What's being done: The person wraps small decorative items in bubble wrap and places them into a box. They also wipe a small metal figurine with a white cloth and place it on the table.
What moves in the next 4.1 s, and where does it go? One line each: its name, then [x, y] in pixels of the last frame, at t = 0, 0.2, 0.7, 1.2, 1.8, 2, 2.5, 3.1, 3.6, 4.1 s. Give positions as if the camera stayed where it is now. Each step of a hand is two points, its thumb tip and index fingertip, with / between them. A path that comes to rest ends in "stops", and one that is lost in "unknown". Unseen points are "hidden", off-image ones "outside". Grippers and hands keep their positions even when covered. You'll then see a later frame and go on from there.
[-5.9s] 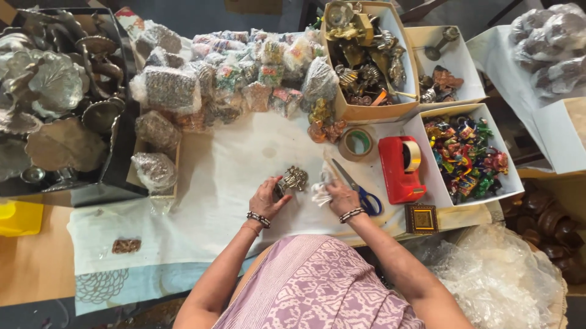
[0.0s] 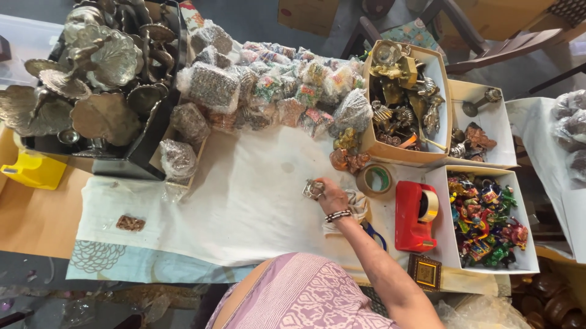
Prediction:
left hand: outside outside/[205, 324] [235, 302]/[237, 291] [281, 231]/[270, 204] [283, 230]/[274, 203] [284, 229]/[274, 202] [280, 229]/[270, 202] [275, 220]/[273, 197] stops
right hand: [318, 191]/[318, 180] [313, 190]/[320, 171] [329, 231]/[334, 215] [330, 234]/[336, 218] [332, 231]/[337, 215] [332, 231]/[337, 215] [330, 230]/[334, 217] [348, 245]/[355, 235] [423, 322]/[440, 320] [411, 328]/[429, 313]

